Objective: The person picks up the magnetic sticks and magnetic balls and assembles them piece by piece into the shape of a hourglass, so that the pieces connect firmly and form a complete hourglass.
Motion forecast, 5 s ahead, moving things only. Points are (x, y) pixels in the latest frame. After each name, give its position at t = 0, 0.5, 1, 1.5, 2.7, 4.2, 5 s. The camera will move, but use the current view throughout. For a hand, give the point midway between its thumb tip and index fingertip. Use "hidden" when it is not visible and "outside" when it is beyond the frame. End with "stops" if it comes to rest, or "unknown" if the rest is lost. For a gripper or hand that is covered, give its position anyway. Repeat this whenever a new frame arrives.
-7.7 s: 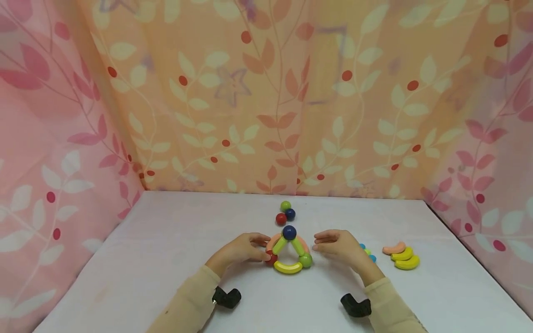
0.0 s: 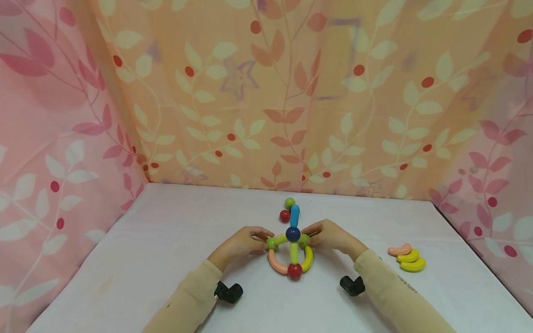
dark blue magnetic ball: hidden (296, 211) (296, 211) (296, 211) (299, 210) (288, 194) hidden
right hand: (304, 240) (300, 233) (303, 222) (301, 212) (298, 208) (285, 191) unknown

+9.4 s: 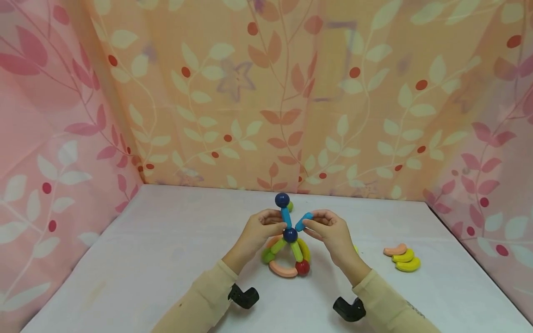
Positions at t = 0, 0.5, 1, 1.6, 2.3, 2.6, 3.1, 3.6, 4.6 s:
red magnetic ball: hidden hidden hidden (286, 215) hidden hidden hidden (295, 213) (307, 202)
right hand: (305, 220) (300, 221) (291, 235) (295, 223) (285, 209) (282, 209) (280, 216) (292, 215) (306, 200)

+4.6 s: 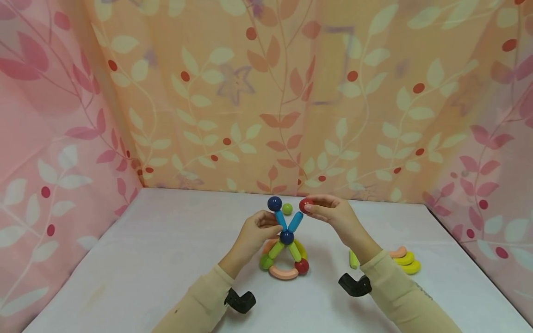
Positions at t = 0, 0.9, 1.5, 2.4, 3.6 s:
right hand: (305, 203) (306, 206) (305, 207) (307, 208) (356, 217)

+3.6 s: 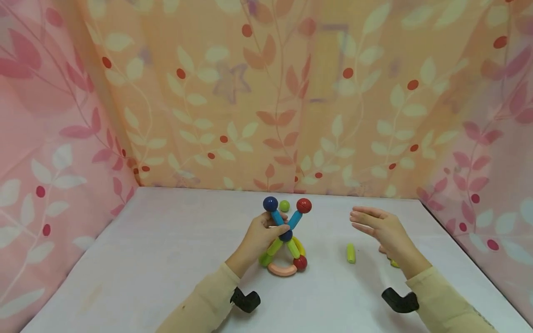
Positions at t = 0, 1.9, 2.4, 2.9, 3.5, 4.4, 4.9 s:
yellow curved magnetic stick: (395, 264) (397, 256) (372, 232) (340, 202) (311, 191) (305, 191) (302, 190)
left hand: (286, 223) (287, 222) (287, 223) (287, 223) (287, 222) (284, 222) (277, 211)
right hand: (352, 212) (402, 252) unknown

